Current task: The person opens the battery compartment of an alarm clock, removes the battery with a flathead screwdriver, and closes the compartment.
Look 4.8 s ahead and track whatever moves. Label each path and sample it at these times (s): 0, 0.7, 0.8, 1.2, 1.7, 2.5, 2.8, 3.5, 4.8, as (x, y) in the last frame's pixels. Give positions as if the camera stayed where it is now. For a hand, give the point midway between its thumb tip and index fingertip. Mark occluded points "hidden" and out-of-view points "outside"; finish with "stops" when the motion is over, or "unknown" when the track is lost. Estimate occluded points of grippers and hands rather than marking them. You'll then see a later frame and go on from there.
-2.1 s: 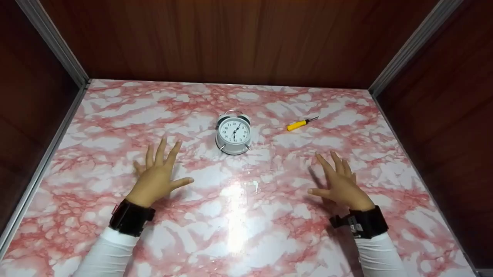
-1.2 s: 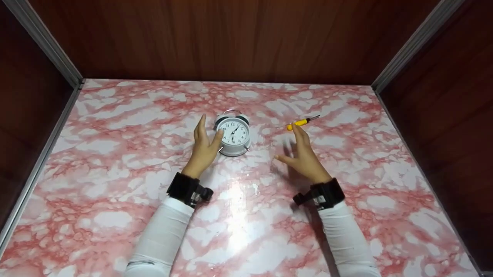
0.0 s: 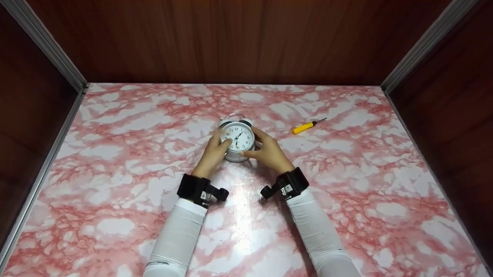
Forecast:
white twin-bell alarm clock: (236, 139) (236, 139) (237, 139) (237, 140) (236, 137) (251, 133) (254, 133) (252, 134) (252, 138)
left hand: (236, 133) (232, 134) (231, 134) (231, 135) (232, 129) (250, 135) (252, 134) (241, 139) (238, 134)
right hand: (250, 137) (249, 137) (250, 137) (250, 137) (248, 134) (253, 132) (257, 131) (267, 125) (270, 134)

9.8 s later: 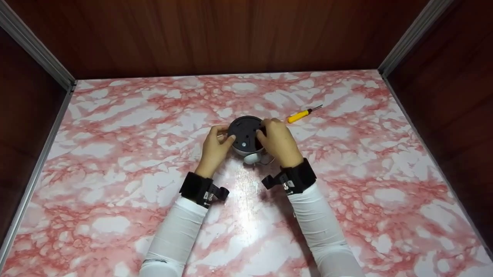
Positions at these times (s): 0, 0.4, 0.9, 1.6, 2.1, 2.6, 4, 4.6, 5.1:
right hand: (263, 126) (265, 129) (266, 130) (263, 128) (261, 125) (250, 116) stops

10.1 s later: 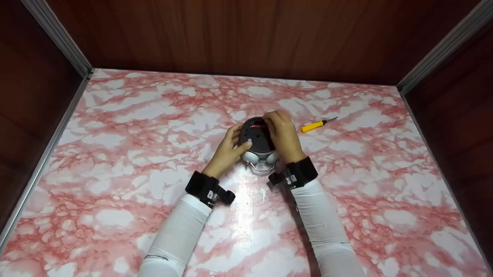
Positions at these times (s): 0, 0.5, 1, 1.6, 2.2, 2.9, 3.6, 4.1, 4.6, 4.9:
black battery cover: (261, 121) (273, 118) (293, 116) (324, 121) (340, 123) (341, 127) (338, 130) stops
right hand: (269, 116) (281, 112) (300, 110) (333, 114) (349, 117) (351, 120) (346, 124) stops

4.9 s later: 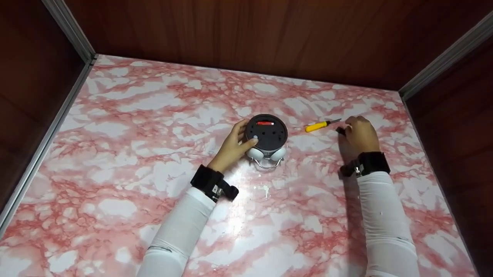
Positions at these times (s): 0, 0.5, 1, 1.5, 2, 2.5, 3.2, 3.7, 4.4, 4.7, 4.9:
yellow-handled screwdriver: (322, 125) (322, 125) (322, 125) (322, 126) (318, 125) (318, 121) (324, 113) (311, 112) (297, 114) (295, 114) (293, 114)
right hand: (349, 123) (326, 120) (310, 125) (310, 128) (307, 128) (311, 112) (344, 94) (343, 99) (318, 101) (312, 102) (307, 103)

